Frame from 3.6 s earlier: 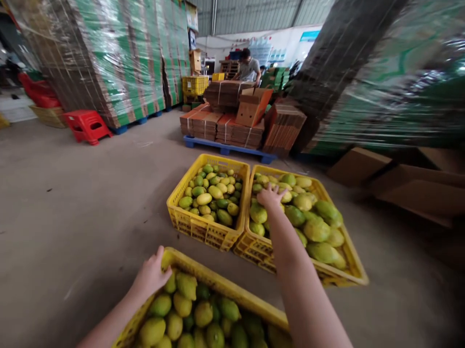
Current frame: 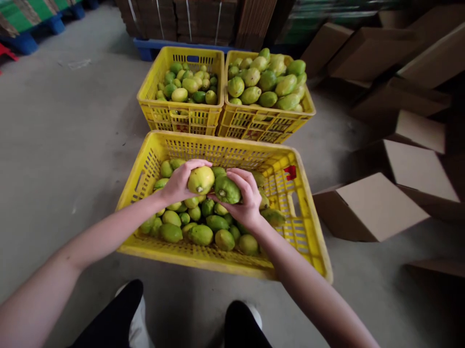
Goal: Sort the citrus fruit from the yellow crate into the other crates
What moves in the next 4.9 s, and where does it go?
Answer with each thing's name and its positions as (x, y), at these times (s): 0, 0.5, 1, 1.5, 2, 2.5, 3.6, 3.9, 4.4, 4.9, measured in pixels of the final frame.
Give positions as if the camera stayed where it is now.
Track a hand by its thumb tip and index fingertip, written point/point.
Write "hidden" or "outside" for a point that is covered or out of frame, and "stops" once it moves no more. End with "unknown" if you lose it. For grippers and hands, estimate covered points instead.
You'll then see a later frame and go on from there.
round yellow lemon: (201, 180) (207, 170) (190, 178) (191, 170) (191, 169) (189, 169) (202, 164) (202, 166) (205, 162) (194, 169)
bumpy green lemon: (227, 189) (234, 181) (232, 185) (234, 186) (231, 180) (230, 179) (225, 176) (231, 176) (229, 177) (226, 186)
left hand: (211, 194)/(204, 168) (204, 170)/(206, 165) (184, 160)/(198, 162) (183, 164)/(199, 168) (184, 165)/(202, 171) (182, 163)/(199, 169) (204, 175)/(206, 152) (197, 171)/(208, 155) (201, 165)/(204, 147) (197, 156)/(198, 157)
right hand: (213, 195)/(224, 175) (239, 167)/(235, 168) (239, 166)/(222, 166) (237, 169)/(226, 173) (237, 170)/(225, 173) (242, 168)/(228, 174) (221, 186)/(231, 166) (226, 183)/(234, 169) (230, 179)/(240, 169) (235, 170)/(223, 173)

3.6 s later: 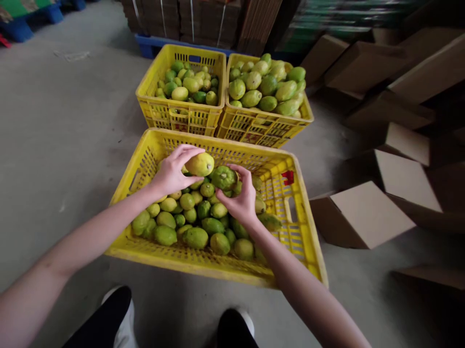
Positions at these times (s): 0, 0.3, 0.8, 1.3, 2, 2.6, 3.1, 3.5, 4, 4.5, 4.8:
round yellow lemon: (201, 164) (201, 166) (204, 162) (192, 169) (192, 190) (190, 195) (190, 174) (194, 171) (201, 175) (208, 172) (205, 166)
bumpy green lemon: (224, 178) (229, 178) (228, 178) (224, 188) (228, 202) (232, 205) (235, 188) (232, 184) (229, 183) (232, 174) (228, 174)
left hand: (202, 176)/(205, 152) (195, 171)/(207, 155) (200, 165)/(203, 147) (196, 156)/(196, 156) (205, 169)/(207, 186) (205, 179)/(206, 196) (187, 159)/(199, 166) (187, 163)/(205, 177) (211, 179)/(199, 166) (211, 188)/(208, 159) (202, 166)/(202, 157)
right hand: (219, 188)/(230, 168) (224, 185)/(233, 171) (229, 180)/(239, 171) (234, 172)/(221, 174) (233, 176)/(218, 186) (235, 181)/(219, 192) (248, 168)/(226, 171) (241, 173)/(224, 180) (235, 170)/(227, 175) (220, 186)/(238, 164) (228, 182)/(236, 168)

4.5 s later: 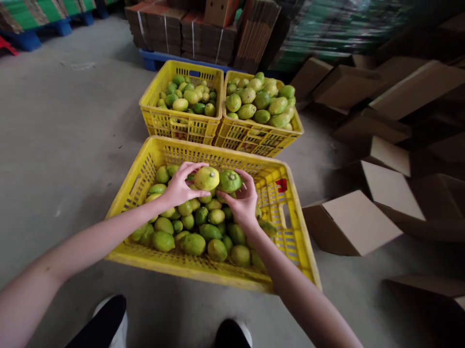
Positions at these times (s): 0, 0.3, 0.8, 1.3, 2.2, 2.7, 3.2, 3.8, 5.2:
round yellow lemon: (206, 179) (203, 173) (196, 183) (200, 184) (202, 170) (196, 187) (198, 191) (212, 196) (219, 189)
bumpy green lemon: (229, 181) (226, 181) (222, 182) (222, 184) (225, 178) (220, 195) (209, 187) (198, 179) (198, 183)
left hand: (210, 194)/(207, 167) (202, 173)/(201, 164) (199, 169)/(204, 177) (200, 171)/(206, 184) (204, 177)/(203, 158) (208, 186)/(203, 178) (201, 178)/(205, 179) (206, 183)/(203, 176) (202, 170)/(204, 186)
right hand: (218, 192)/(235, 172) (226, 189)/(233, 175) (233, 180)/(223, 183) (232, 182)/(219, 185) (224, 186)/(230, 176) (214, 193)/(214, 185) (196, 206)/(209, 176) (201, 208)/(210, 180) (221, 183)/(217, 183)

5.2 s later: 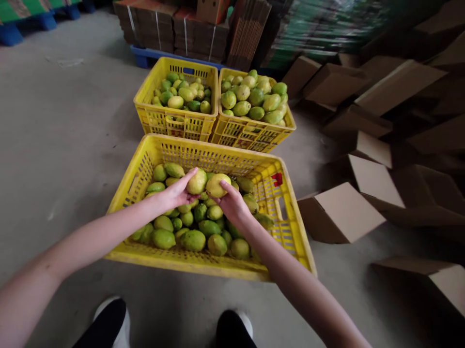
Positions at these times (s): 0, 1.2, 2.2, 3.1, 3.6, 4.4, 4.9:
round yellow lemon: (218, 186) (230, 178) (226, 178) (225, 173) (227, 175) (240, 179) (235, 180)
bumpy green lemon: (196, 181) (206, 170) (195, 173) (197, 169) (197, 171) (188, 205) hidden
left hand: (200, 167)/(203, 183) (210, 177)/(204, 164) (191, 161)/(197, 153) (192, 161)/(204, 154) (188, 163)/(200, 160) (210, 191)/(211, 191) (175, 106)/(160, 94)
right hand: (219, 179)/(215, 180) (223, 179)/(231, 165) (234, 164)/(230, 161) (235, 168)/(229, 157) (238, 171)/(232, 162) (247, 174)/(244, 164) (243, 175)/(240, 170)

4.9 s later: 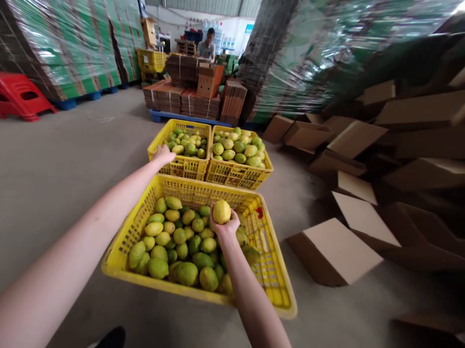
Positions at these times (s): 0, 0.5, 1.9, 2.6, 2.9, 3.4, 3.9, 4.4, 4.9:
round yellow lemon: (222, 212) (215, 213) (253, 141) stops
long pale green lemon: (185, 274) (185, 274) (185, 274) (185, 274) (185, 274) (185, 274) (185, 274) (186, 272) (185, 245)
left hand: (177, 155)/(168, 146) (168, 176)/(162, 175) (162, 181)/(157, 181) (164, 183)/(157, 176) (164, 182)/(156, 174) (173, 189)/(175, 185) (174, 255)/(175, 256) (178, 282)/(187, 268) (180, 251)/(187, 239)
right hand: (228, 208)/(226, 204) (222, 208)/(218, 205) (245, 148)/(253, 141) (228, 234)/(224, 222) (222, 231)/(220, 220) (218, 247)/(209, 235) (213, 244)/(210, 234) (222, 244)/(211, 232) (224, 240)/(221, 230)

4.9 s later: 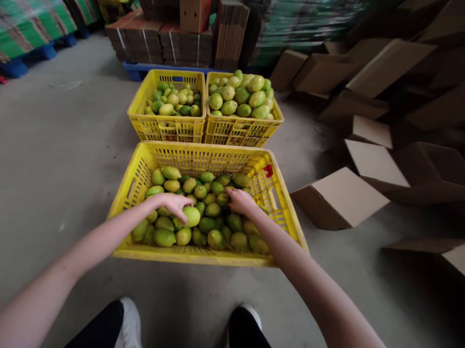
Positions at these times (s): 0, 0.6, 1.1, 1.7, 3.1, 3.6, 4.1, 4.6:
long pale green lemon: (190, 216) (186, 179) (189, 174) (192, 181) (200, 188) (201, 177) (198, 185) (196, 180)
oval yellow-green lemon: hidden (238, 198) (240, 202) (218, 202) (223, 188) (223, 184) (224, 193) (227, 189)
left hand: (186, 221)/(192, 209) (185, 162)/(196, 182) (181, 164)/(194, 173) (187, 171)/(202, 174) (211, 202)/(204, 179) (199, 177)/(198, 170) (198, 177)/(205, 183) (189, 172)/(202, 176)
right hand: (230, 204)/(226, 195) (232, 206)/(236, 193) (233, 195)/(240, 195) (221, 213)/(213, 196) (212, 195)/(225, 176) (225, 185)/(224, 178) (230, 178)/(218, 189) (235, 172)/(227, 173)

